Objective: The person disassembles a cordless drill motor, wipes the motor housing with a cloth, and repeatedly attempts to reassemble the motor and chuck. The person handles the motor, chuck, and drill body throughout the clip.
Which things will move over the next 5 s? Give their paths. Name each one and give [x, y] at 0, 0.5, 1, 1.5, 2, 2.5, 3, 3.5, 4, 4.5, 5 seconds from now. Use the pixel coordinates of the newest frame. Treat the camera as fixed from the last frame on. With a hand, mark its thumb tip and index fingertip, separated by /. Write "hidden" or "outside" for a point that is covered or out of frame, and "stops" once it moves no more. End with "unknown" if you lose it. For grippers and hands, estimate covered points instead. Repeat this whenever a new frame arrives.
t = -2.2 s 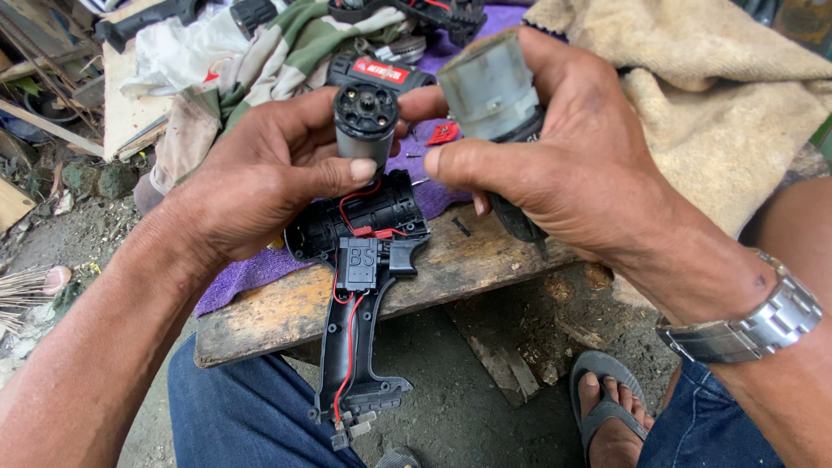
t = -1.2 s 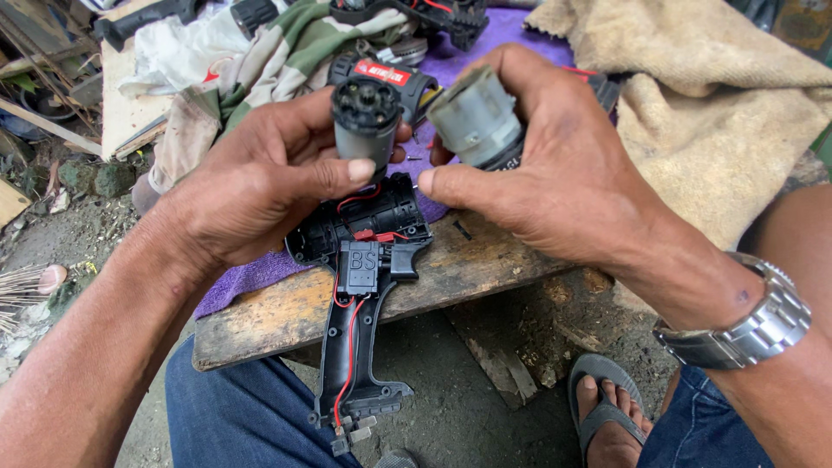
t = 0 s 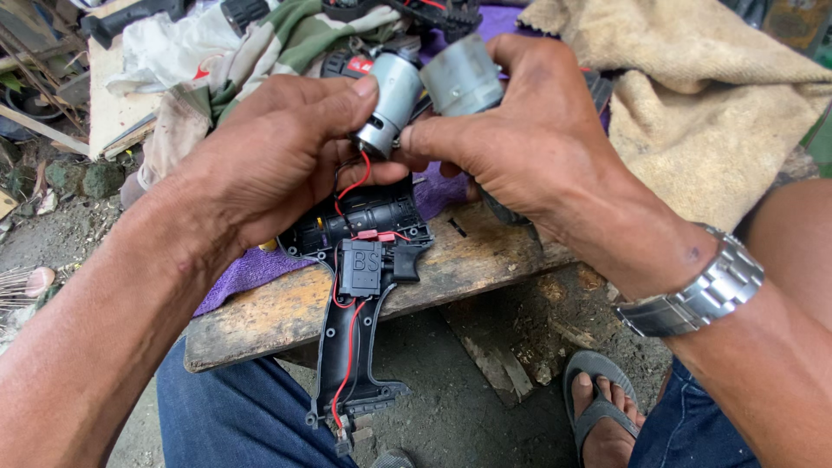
silver cylindrical drill motor: [387, 101] [389, 97] [392, 98] [395, 98] [387, 105] [377, 103] [369, 115] [392, 131] [392, 152] [391, 155] [385, 150]
drill gearbox and black chuck assembly: [473, 104] [499, 120] [484, 126] [480, 127] [491, 104] [479, 101] [512, 133] [528, 132] [510, 144] [500, 147] [504, 142]
left hand: [367, 82]/[403, 122] [364, 68]/[407, 98] [364, 78]/[400, 104] [369, 69]/[406, 100] [364, 84]/[393, 112] [367, 83]/[398, 112] [382, 127]/[395, 121] [411, 176]/[409, 108] [405, 195]/[410, 121] [391, 198]/[402, 120] [401, 195]/[404, 114]
right hand: [412, 138]/[437, 101] [433, 118]/[457, 85] [415, 137]/[438, 99] [414, 130]/[428, 98] [441, 137]/[478, 119] [431, 121]/[458, 102] [447, 147]/[462, 122] [488, 183]/[484, 118] [501, 198]/[473, 121] [495, 193]/[459, 117] [486, 189]/[450, 116]

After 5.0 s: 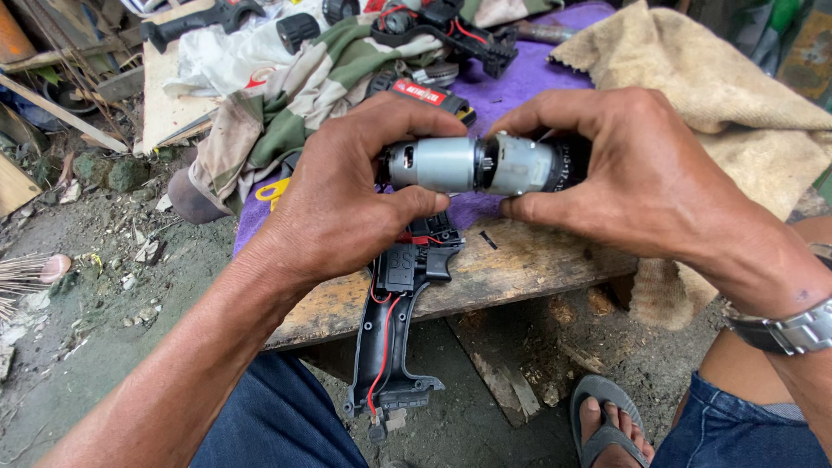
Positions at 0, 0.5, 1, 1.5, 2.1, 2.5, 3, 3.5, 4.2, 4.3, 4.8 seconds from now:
silver cylindrical drill motor: [437, 165] [440, 169] [443, 167] [428, 150] [416, 145] [412, 132] [410, 125] [409, 124] [388, 121] [381, 118] [381, 117]
drill gearbox and black chuck assembly: [541, 166] [532, 173] [535, 170] [533, 164] [535, 145] [535, 147] [539, 146] [537, 147] [533, 150] stops
left hand: [446, 206]/[458, 135] [421, 189]/[452, 137] [422, 188]/[453, 135] [444, 190]/[449, 116] [435, 188]/[436, 111] [424, 165]/[420, 101] [403, 156]/[421, 96] [398, 155]/[424, 99] [364, 148]/[409, 101] [352, 139]/[398, 104] [353, 121]/[400, 118]
right hand: [521, 207]/[494, 140] [522, 214]/[491, 147] [521, 214]/[498, 145] [527, 203]/[508, 140] [505, 191]/[502, 113] [499, 191]/[498, 103] [503, 185]/[503, 102] [505, 186]/[509, 105] [504, 188]/[508, 111] [504, 189]/[511, 113] [500, 193]/[509, 112]

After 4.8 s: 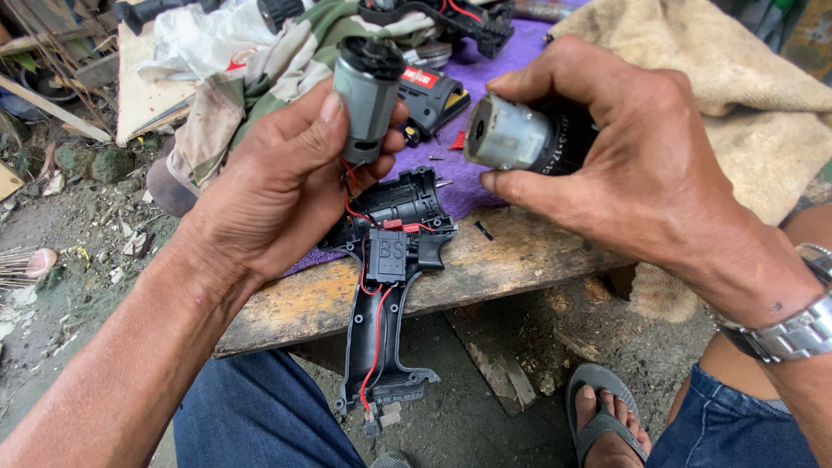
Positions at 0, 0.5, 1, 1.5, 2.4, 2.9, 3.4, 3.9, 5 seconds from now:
silver cylindrical drill motor: [365, 97] [360, 101] [374, 103] [392, 105] [411, 148] [404, 148] [405, 148] [425, 178] [411, 143]
left hand: [334, 101]/[387, 99] [326, 82]/[381, 100] [351, 93]/[394, 93] [379, 124]/[405, 73] [420, 155]/[419, 123] [411, 151]/[405, 134] [409, 147]/[411, 130] [412, 175]/[461, 117] [394, 157]/[437, 115]
right hand: [496, 179]/[505, 90] [492, 178]/[497, 92] [499, 179]/[505, 93] [488, 176]/[496, 88] [497, 182]/[492, 100] [499, 178]/[495, 93] [497, 176]/[495, 94] [498, 186]/[493, 105] [492, 185]/[494, 106]

